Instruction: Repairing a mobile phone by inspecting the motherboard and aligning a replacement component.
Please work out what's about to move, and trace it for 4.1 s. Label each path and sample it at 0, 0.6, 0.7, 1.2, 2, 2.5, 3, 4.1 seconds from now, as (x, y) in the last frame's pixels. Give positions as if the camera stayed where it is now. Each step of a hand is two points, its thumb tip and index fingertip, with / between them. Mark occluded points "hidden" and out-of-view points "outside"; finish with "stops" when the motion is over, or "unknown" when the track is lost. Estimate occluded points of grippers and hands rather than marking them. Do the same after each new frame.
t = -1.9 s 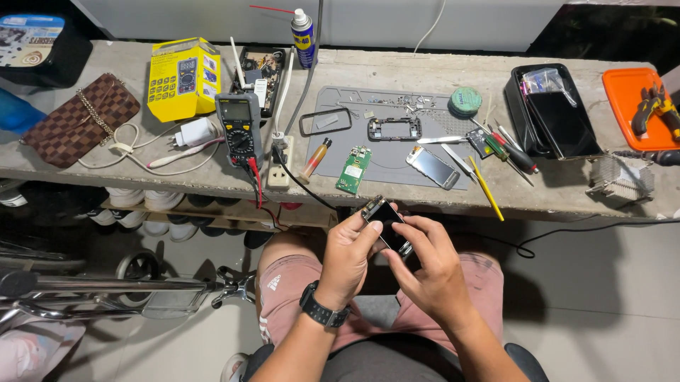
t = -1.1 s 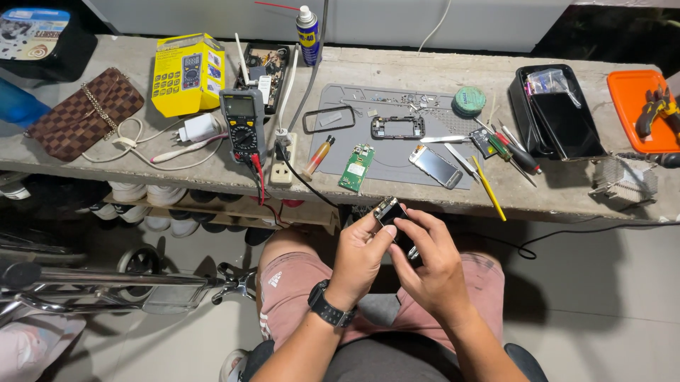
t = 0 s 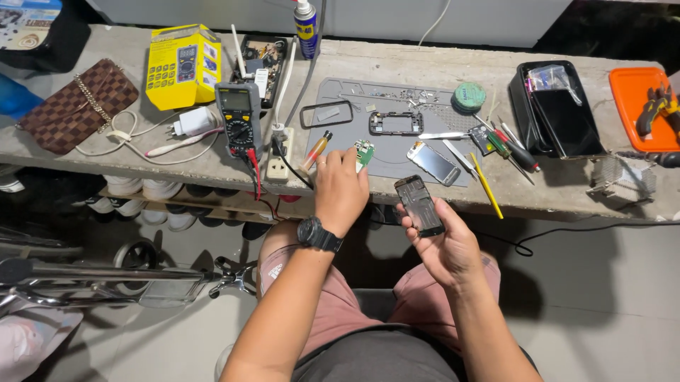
green circuit board: (361, 157) (367, 165) (365, 182) (366, 215) (368, 208) (368, 212) (360, 210) (342, 218)
phone chassis with white metal backplate: (419, 206) (425, 209) (425, 211) (413, 220) (397, 212) (392, 219) (383, 218) (368, 222)
thin LCD panel with silver back: (420, 208) (426, 211) (426, 213) (414, 221) (402, 215) (402, 218) (396, 216) (404, 125)
left hand: (363, 172)/(354, 150) (368, 172)/(365, 154) (372, 183)/(373, 184) (376, 213)/(381, 200) (399, 217)/(387, 193) (395, 225)/(385, 195) (386, 221)/(374, 188) (366, 225)/(362, 202)
right hand: (436, 201)/(419, 196) (443, 202)/(424, 199) (445, 204)/(424, 200) (433, 215)/(413, 208) (401, 230)/(407, 204) (408, 229)/(410, 207) (414, 227)/(411, 207) (403, 133)/(408, 120)

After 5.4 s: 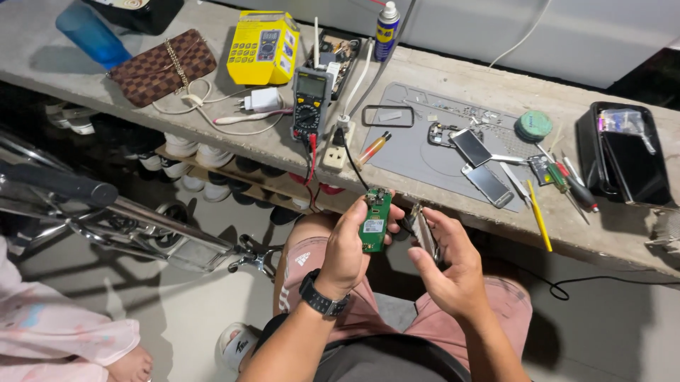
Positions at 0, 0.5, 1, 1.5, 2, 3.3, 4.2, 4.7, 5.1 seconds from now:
green circuit board: (374, 221) (384, 226) (381, 228) (383, 232) (391, 230) (406, 228) stops
phone chassis with white metal backplate: (424, 232) (432, 235) (433, 233) (433, 235) (435, 241) (420, 233) stops
left hand: (363, 203)/(392, 195) (396, 218)/(389, 190) (403, 219)/(395, 198) (373, 209)/(394, 196) (384, 210)/(404, 194) (412, 238)/(412, 202) (407, 237)/(408, 201) stops
right hand: (414, 248)/(424, 212) (446, 230)/(430, 210) (447, 233)/(430, 212) (451, 231)/(430, 210) (450, 239)/(428, 208) (413, 250)/(422, 211) (410, 250)/(423, 212) stops

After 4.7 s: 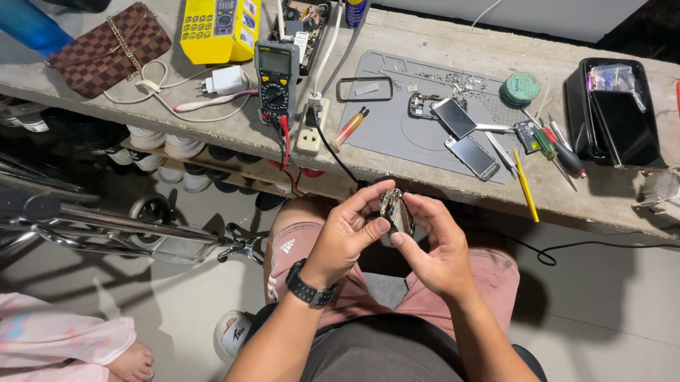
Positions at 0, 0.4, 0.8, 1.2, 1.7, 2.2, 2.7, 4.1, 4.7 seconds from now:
green circuit board: (387, 211) (387, 210) (387, 210) (388, 215) (385, 213) (383, 213) (416, 232) (413, 226) (380, 183)
phone chassis with white metal backplate: (402, 215) (402, 215) (404, 212) (423, 178) (424, 165) (426, 169) (426, 177) stops
phone screen assembly with gold connector: (472, 156) (472, 156) (472, 156) (472, 156) (472, 156) (472, 156) (466, 151) (467, 168) (465, 169)
left hand: (389, 221)/(389, 181) (388, 220)/(388, 182) (390, 220)/(389, 181) (387, 219)/(387, 182) (379, 210)/(384, 178) (375, 204)/(383, 178) (412, 216)/(420, 200) (407, 211)/(413, 197) (371, 163)/(386, 152)
right hand: (392, 234)/(406, 193) (391, 235)/(406, 194) (395, 229)/(411, 192) (417, 187)/(428, 170) (418, 175)/(429, 164) (422, 174)/(432, 164) (463, 166)/(472, 151) (459, 189)/(476, 166) (458, 189)/(475, 163)

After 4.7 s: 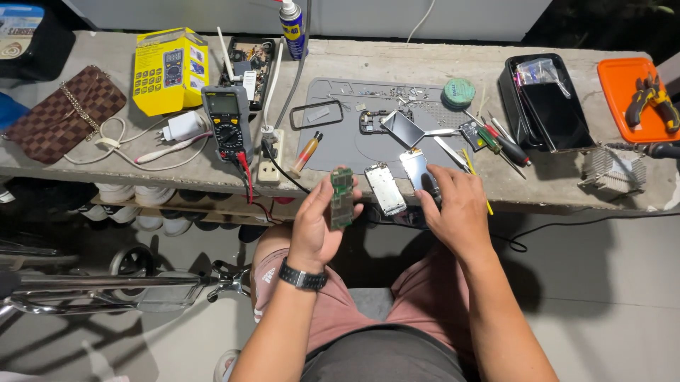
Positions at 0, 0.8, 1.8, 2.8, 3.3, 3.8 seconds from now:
green circuit board: (341, 198) (344, 173) (333, 213) (342, 212) (353, 219) (360, 239)
thin LCD panel with silver back: (403, 128) (403, 128) (399, 122) (389, 214) (396, 213) (420, 216)
left hand: (328, 181)/(343, 168) (333, 155)/(350, 152) (320, 196)/(340, 185) (366, 221)/(351, 187) (380, 223)/(364, 190) (358, 220)/(379, 212)
right hand: (418, 192)/(428, 165) (418, 190)/(427, 166) (401, 138)/(408, 115) (387, 221)/(382, 196) (382, 214)/(382, 195) (394, 218)/(400, 202)

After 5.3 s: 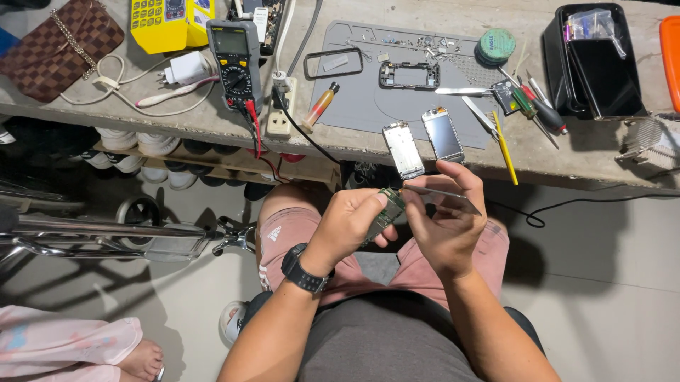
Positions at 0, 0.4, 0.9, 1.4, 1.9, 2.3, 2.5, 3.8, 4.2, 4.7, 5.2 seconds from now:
thin LCD panel with silver back: (441, 198) (437, 199) (438, 200) (439, 199) (433, 200) (437, 199) (439, 201) (440, 205) (434, 211) stops
left hand: (385, 201)/(398, 219) (388, 199)/(399, 220) (391, 198)/(400, 221) (392, 197)/(407, 204) (391, 201)/(404, 216) (391, 203)/(407, 216) (390, 204)/(406, 216) (391, 205)/(411, 215) (393, 205)/(413, 206) (393, 214)/(413, 203) (392, 213)/(409, 208)

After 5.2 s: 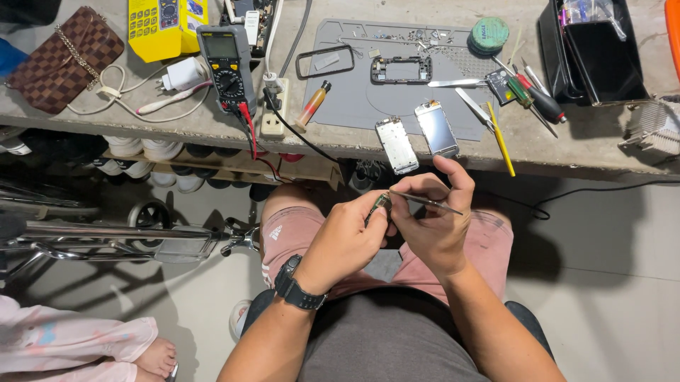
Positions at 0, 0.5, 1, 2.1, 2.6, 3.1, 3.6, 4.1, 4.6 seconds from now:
thin LCD panel with silver back: (426, 202) (424, 204) (423, 206) (419, 204) (417, 198) (421, 193) (419, 189) stops
right hand: (391, 194)/(437, 159) (391, 193)/(433, 161) (393, 191)/(432, 164) (392, 189)/(429, 158) (389, 196)/(427, 152) (389, 193)/(419, 151) (390, 194)/(417, 154) (389, 194)/(416, 154) (390, 193)/(411, 158)

